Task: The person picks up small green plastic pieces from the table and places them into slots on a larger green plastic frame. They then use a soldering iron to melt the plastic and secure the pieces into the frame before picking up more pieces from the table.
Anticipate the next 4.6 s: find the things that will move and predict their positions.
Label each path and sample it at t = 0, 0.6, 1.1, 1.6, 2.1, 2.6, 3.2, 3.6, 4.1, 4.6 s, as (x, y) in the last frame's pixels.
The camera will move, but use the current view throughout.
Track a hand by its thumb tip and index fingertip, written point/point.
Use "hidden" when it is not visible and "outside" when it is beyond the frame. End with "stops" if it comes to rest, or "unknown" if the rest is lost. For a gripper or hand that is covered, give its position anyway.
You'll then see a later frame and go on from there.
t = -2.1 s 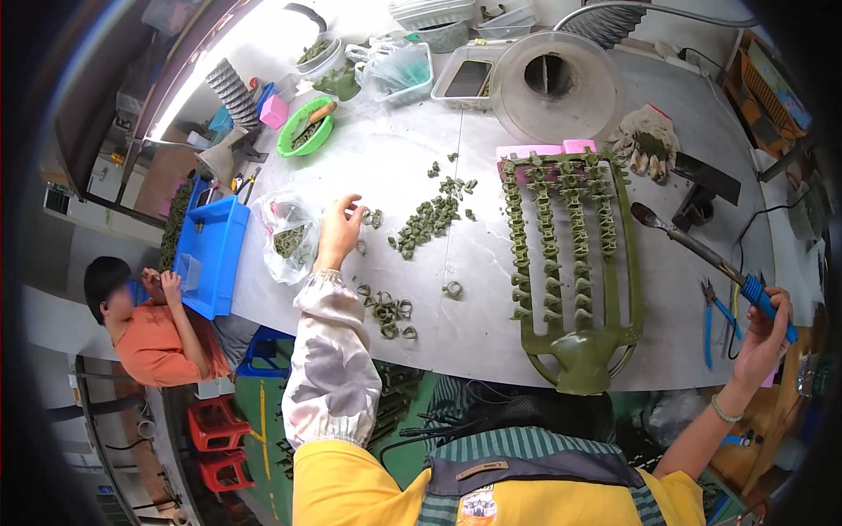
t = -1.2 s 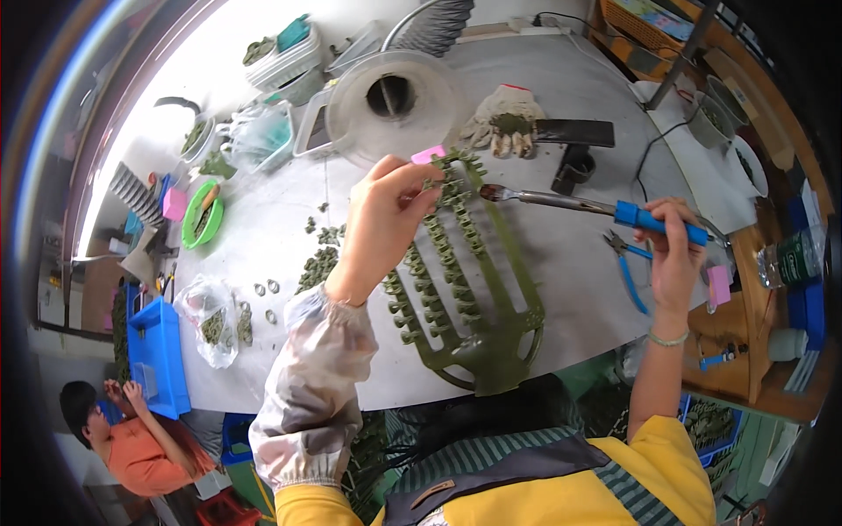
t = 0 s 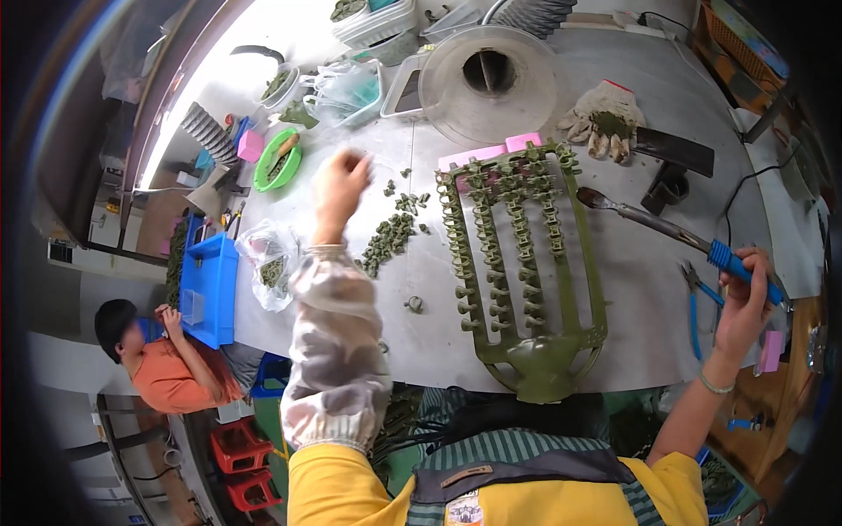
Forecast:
blue-handled soldering iron: (687, 238) (691, 245) (677, 229) (679, 234) (695, 252) (696, 255) (678, 235) (698, 253) (698, 261) (704, 266)
small green plastic ring: hidden (409, 176) (568, 172) hidden hidden hidden hidden hidden hidden hidden
small green plastic ring: hidden hidden hidden hidden (333, 240) (503, 179) (571, 183) hidden hidden hidden
left hand: (373, 159)/(373, 162) (412, 184)/(411, 166) (576, 172)/(576, 160) (571, 174)/(568, 156) (332, 238)/(324, 241) (499, 189)/(500, 174) (577, 185)/(578, 174) (577, 178)/(575, 153) (341, 263)/(333, 267) (351, 265)/(352, 243)
right hand: (757, 265)/(746, 267) (757, 275)/(744, 274) (736, 249)/(723, 249) (748, 258)/(736, 257) (766, 283)/(755, 283) (761, 285)/(749, 282) (732, 252)/(718, 251) (762, 281)/(752, 280) (768, 294)/(757, 294) (774, 305)/(762, 301)

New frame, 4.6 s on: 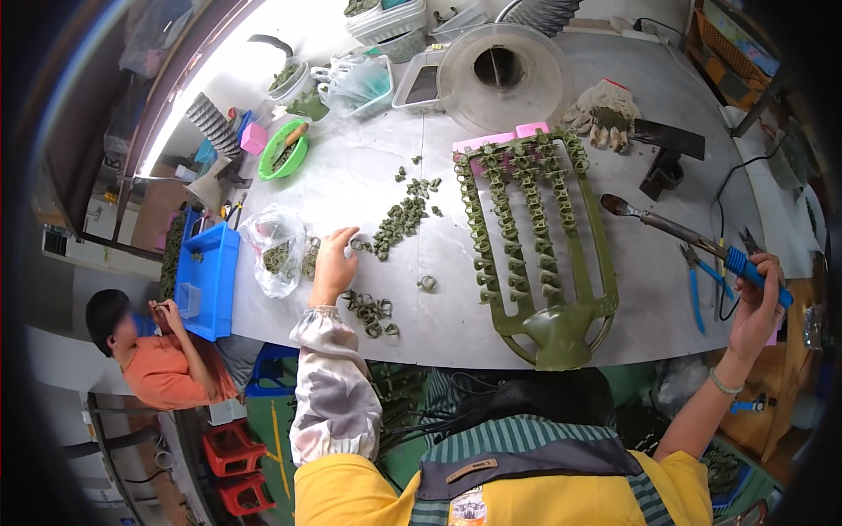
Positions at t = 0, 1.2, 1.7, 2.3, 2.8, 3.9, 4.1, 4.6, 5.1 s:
blue-handled soldering iron: (701, 242) (684, 231) (683, 234) (696, 253) (705, 250) (698, 253) (694, 245) (682, 235) (697, 260)
small green plastic ring: (357, 242) (593, 179) hidden hidden hidden hidden hidden hidden hidden
bunch of small green plastic rings: (311, 259) (311, 259) (311, 259) (315, 248) (351, 227) (364, 227) stops
small green plastic ring: hidden hidden hidden hidden hidden (526, 190) (569, 186) (576, 186) hidden
left hand: (356, 252)/(356, 230) (587, 180)/(587, 166) (573, 182)/(578, 166) (319, 263)/(317, 245) (348, 228)/(345, 222) (524, 197)/(529, 181) (581, 191)/(582, 178) (588, 189)/(589, 177) (398, 154)/(393, 156)
right hand: (770, 273)/(758, 271) (738, 246)/(725, 246) (743, 253)/(733, 252) (764, 278)/(755, 279) (778, 285)/(766, 283) (762, 274)/(751, 275) (752, 266)/(739, 264) (734, 250)/(723, 249) (764, 282)/(753, 285)

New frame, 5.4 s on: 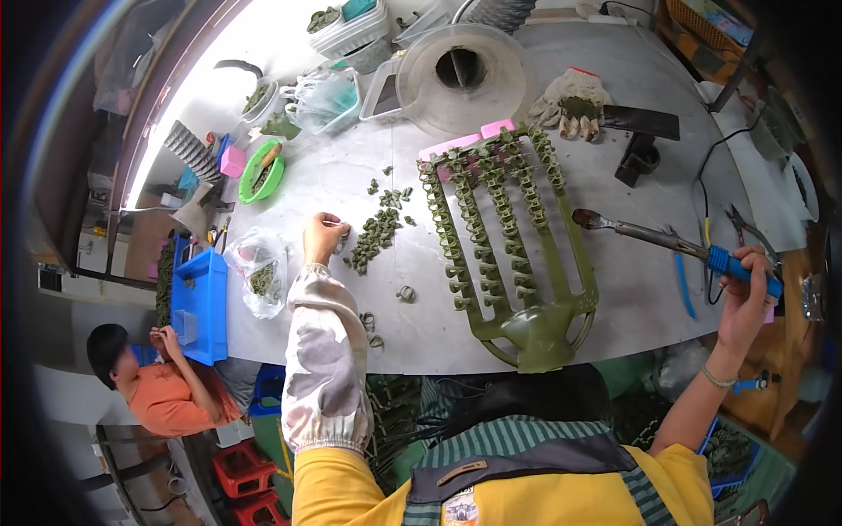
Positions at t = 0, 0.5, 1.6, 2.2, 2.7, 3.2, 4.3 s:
blue-handled soldering iron: (682, 245) (677, 241) (677, 250) (679, 257) (675, 247) (664, 237) (683, 279)
small green plastic ring: (341, 231) (512, 192) hidden hidden hidden hidden hidden
small green plastic ring: hidden hidden hidden (320, 237) (538, 208) (549, 205) hidden
left hand: (347, 229)/(337, 225) (515, 200)/(515, 185) (392, 163)/(395, 160) (317, 251)/(318, 243) (546, 213)/(552, 196) (556, 209)/(561, 197) (399, 296)/(402, 284)
right hand: (756, 263)/(745, 266) (744, 254)/(732, 256) (752, 263)/(740, 266) (751, 268)/(738, 274) (739, 258)/(725, 258) (725, 244)/(710, 245) (763, 292)/(750, 295)

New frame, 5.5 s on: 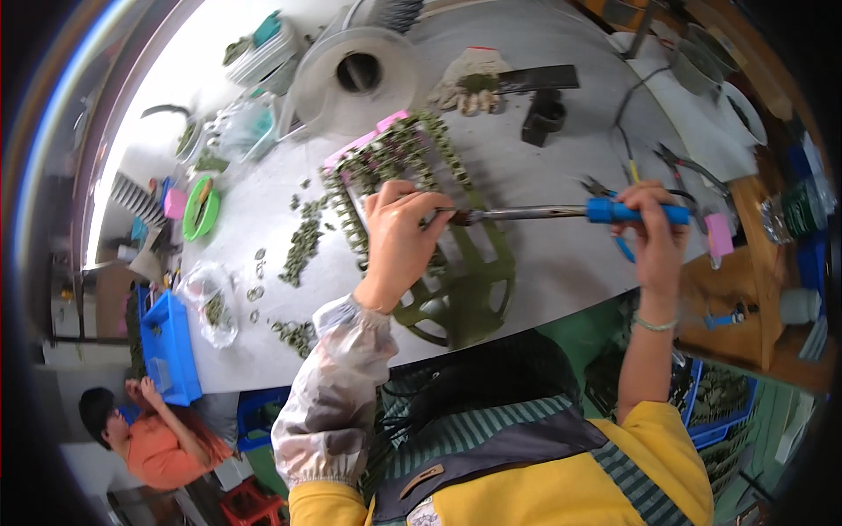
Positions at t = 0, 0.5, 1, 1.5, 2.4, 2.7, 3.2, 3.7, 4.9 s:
blue-handled soldering iron: (571, 212) (600, 230) (603, 233) (612, 236) (597, 232) (590, 229) (573, 217) (606, 234) (611, 244)
small green plastic ring: hidden hidden (277, 311) (286, 283) (419, 242) (454, 231) (451, 226) hidden hidden
left hand: (447, 217)/(448, 203) (267, 305)/(259, 302) (283, 310)/(277, 304) (286, 290)/(286, 279) (417, 248)/(419, 233) (452, 240)/(456, 224) (457, 226)/(461, 216) (318, 242)/(318, 235) (314, 289)/(314, 277)
right hand: (645, 198)/(632, 203) (691, 213)/(680, 222) (703, 220)/(689, 228) (705, 227)/(694, 233) (683, 218)/(667, 228) (671, 217)/(656, 224) (647, 204)/(632, 209) (695, 216)/(686, 227) (704, 230)/(691, 238)

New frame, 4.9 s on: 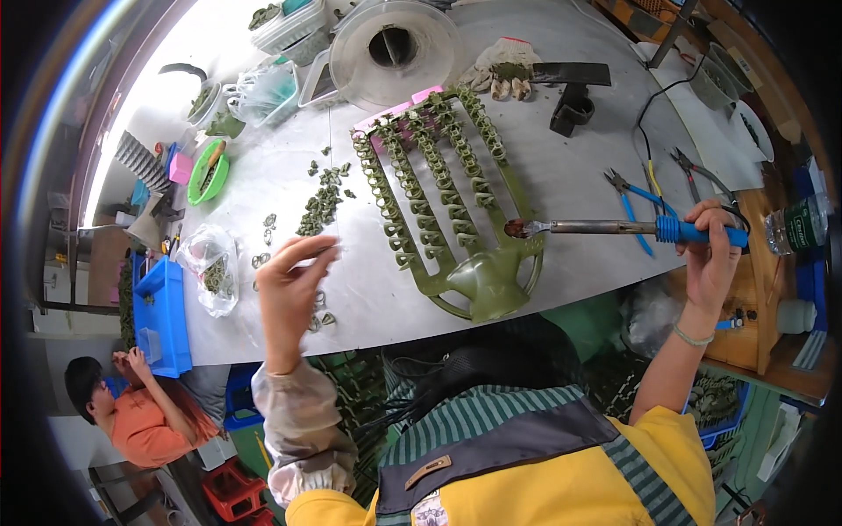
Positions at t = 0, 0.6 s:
blue-handled soldering iron: (629, 227) (609, 211)
small green plastic ring: (333, 247) (480, 215)
left hand: (332, 255)/(333, 242) (490, 217)/(493, 205)
right hand: (714, 218)/(701, 226) (678, 198)/(663, 204)

